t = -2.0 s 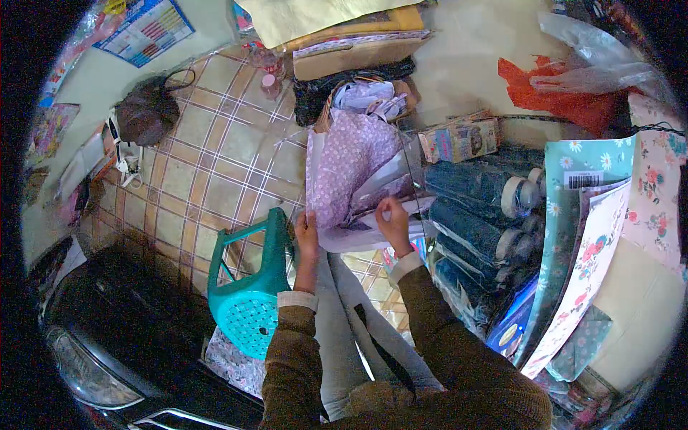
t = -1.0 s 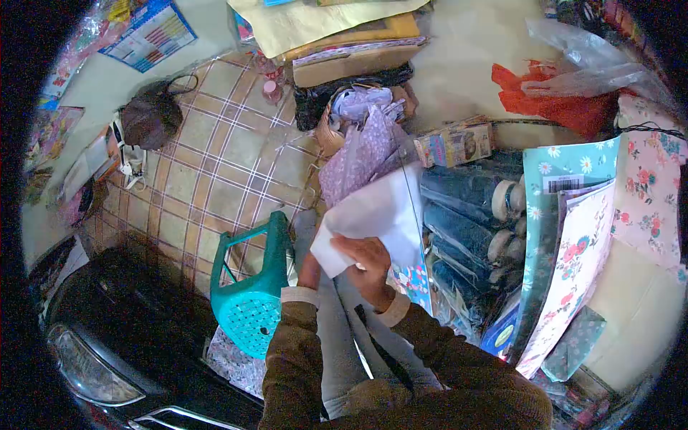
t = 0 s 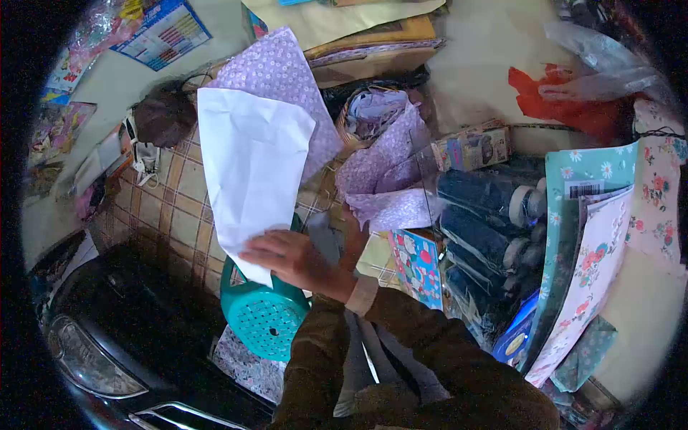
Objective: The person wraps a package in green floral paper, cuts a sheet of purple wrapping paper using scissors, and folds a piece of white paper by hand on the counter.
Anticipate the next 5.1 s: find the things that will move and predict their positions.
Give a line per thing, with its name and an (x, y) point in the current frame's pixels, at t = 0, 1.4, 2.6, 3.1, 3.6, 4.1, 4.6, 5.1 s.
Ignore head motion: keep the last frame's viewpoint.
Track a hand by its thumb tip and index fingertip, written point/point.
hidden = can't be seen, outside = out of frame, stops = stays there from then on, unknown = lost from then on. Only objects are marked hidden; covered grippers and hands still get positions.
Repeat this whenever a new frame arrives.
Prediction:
black-handled scissors: hidden hidden (605, 389) (605, 389) (598, 386) (596, 372) hidden hidden
left hand: (368, 219)/(352, 200) (205, 426)/(140, 386) unknown

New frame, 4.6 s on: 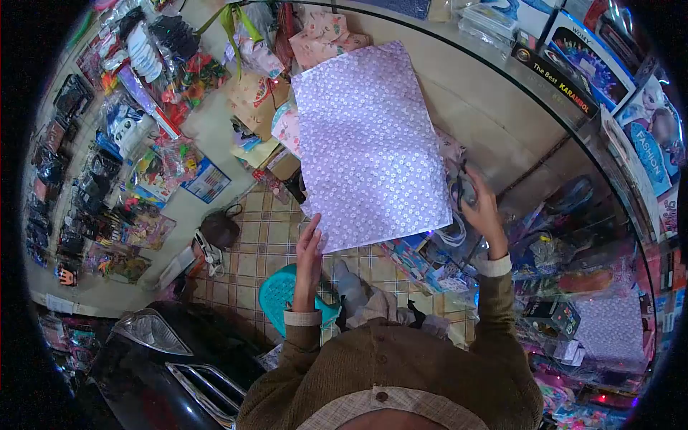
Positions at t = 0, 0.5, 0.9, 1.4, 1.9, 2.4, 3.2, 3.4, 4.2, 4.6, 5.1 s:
purple floral wrapping paper sheet: (371, 150) (379, 133) (383, 119) (378, 143) (371, 148) (372, 148) (370, 149) (370, 149) (371, 151) stops
black-handled scissors: (467, 188) (422, 235) (436, 216) (399, 235) (386, 237) (378, 236) (378, 236) (378, 236) (380, 232) (383, 231) (386, 227)
left hand: (318, 231)/(318, 215) (297, 202)/(333, 177) (281, 184)/(324, 153) (299, 203)/(318, 182) (342, 221)/(348, 216) (359, 218)/(359, 220) (356, 221)/(357, 226) (357, 223)/(356, 224) (360, 227)/(361, 228) (361, 245)/(356, 245) (368, 230)/(367, 194)
right hand: (462, 200)/(468, 168) (415, 261)/(415, 238) (421, 245)/(418, 214) (398, 262)/(389, 241) (384, 258)/(380, 261) (376, 251)/(373, 258) (373, 255)/(373, 258) (373, 256)/(375, 259) (375, 250)/(371, 248) (382, 252)/(380, 251) (385, 247)/(384, 247)

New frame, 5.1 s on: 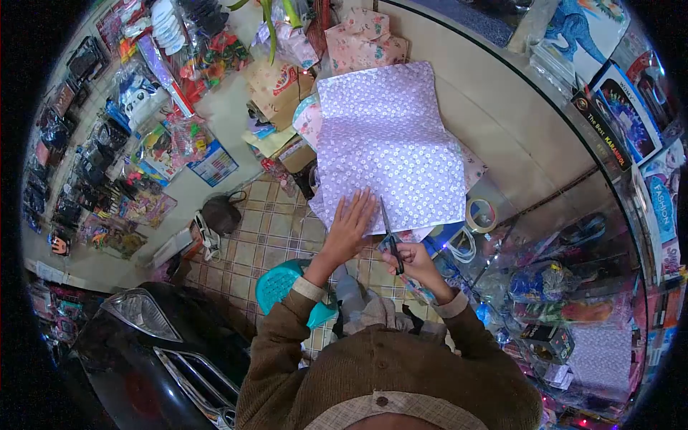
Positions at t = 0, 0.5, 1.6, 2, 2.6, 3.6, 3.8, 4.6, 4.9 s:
purple floral wrapping paper sheet: (387, 152) (389, 151) (392, 160) stops
black-handled scissors: (389, 235) (392, 236) (400, 232) (400, 232) (399, 217) (406, 219) (405, 214) (403, 211) (403, 207)
left hand: (370, 236)/(373, 198) (367, 240)/(379, 215) (378, 255)/(387, 232) (333, 188)/(307, 175) (345, 199)/(348, 186) (350, 212)/(372, 190) (350, 211)/(374, 194) stops
right hand: (385, 257)/(384, 257) (387, 255)/(383, 255) (394, 253)/(397, 258) (398, 255)/(400, 256) (393, 236)/(397, 243) (400, 240)/(404, 247) (400, 234)/(401, 241) (397, 231)/(400, 237) (396, 228)/(405, 236)

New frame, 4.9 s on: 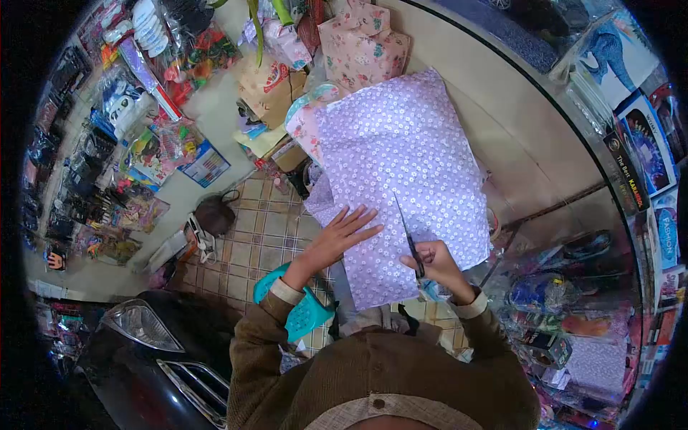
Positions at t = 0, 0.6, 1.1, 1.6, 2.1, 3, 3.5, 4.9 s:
black-handled scissors: (409, 236) (406, 233) (405, 229) (406, 224) (402, 213) (404, 206) (406, 208) (407, 199)
left hand: (349, 239)/(382, 225) (334, 197)/(339, 173) (383, 183)/(384, 157) (378, 185)/(386, 161) (380, 187)/(382, 157) (380, 187)/(377, 153) (382, 184)/(374, 151) (387, 186)/(367, 143)
right hand: (401, 260)/(410, 267) (397, 257)/(406, 261) (400, 255)/(407, 257) (399, 247)/(406, 252) (396, 235)/(404, 241) (399, 229)/(404, 233) (403, 231)/(409, 234) (402, 219)/(417, 227)

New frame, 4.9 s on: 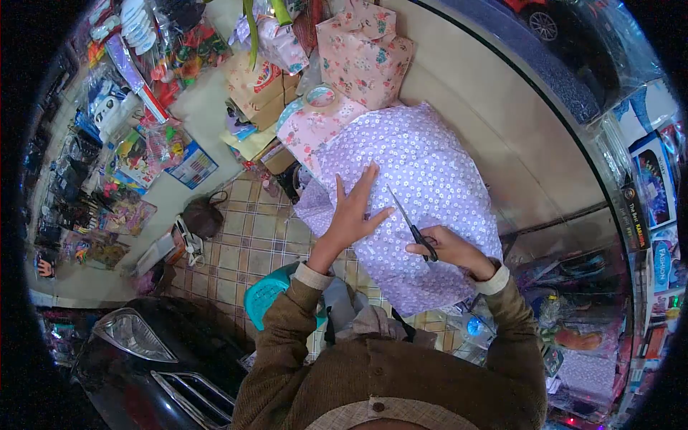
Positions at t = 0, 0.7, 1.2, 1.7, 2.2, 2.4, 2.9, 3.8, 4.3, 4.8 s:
purple floral wrapping paper sheet: (409, 201) (406, 200) (404, 198) (405, 199) (406, 200) (405, 202) (403, 190) (398, 182) (393, 177) (393, 178)
black-handled scissors: (413, 227) (406, 217) (405, 207) (405, 209) (404, 207) (404, 207) (400, 193) (399, 198) (391, 188) (391, 188)
left hand: (391, 212)/(370, 164) (347, 185)/(313, 164) (354, 193)/(325, 160) (355, 196)/(328, 168) (356, 198)/(332, 170) (352, 194)/(336, 168) (357, 181)/(346, 154) (339, 166)/(306, 141) (342, 170)/(298, 145) (342, 170)/(300, 144)
right hand: (407, 251)/(422, 257) (398, 238)/(407, 244) (398, 229)/(402, 234) (398, 230)/(409, 236) (397, 227)/(408, 235) (397, 229)/(410, 236) (394, 214)/(410, 222) (396, 222)/(396, 216) (391, 210)/(386, 205) (385, 211)/(383, 204)

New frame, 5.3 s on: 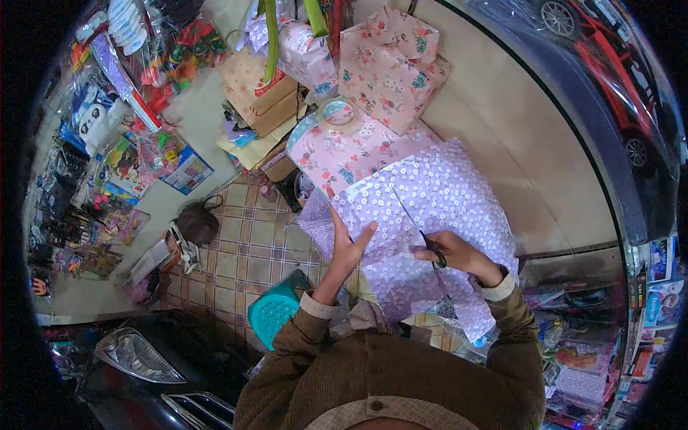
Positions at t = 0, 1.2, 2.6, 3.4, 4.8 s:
purple floral wrapping paper sheet: (428, 226) (426, 228) (426, 223) (463, 225) (496, 303)
black-handled scissors: (423, 233) (407, 218) (397, 213) (441, 236) (525, 228)
purple floral paper strip: hidden hidden hidden (345, 230) (433, 205)
left hand: (376, 225)/(329, 190) (373, 228)/(327, 192) (365, 232)/(337, 201) (301, 191)/(291, 175) (268, 160)/(265, 139)
right hand: (415, 257)/(415, 254) (402, 244)/(418, 249) (395, 236)/(413, 241) (416, 269)/(426, 225) (507, 250)/(506, 236)

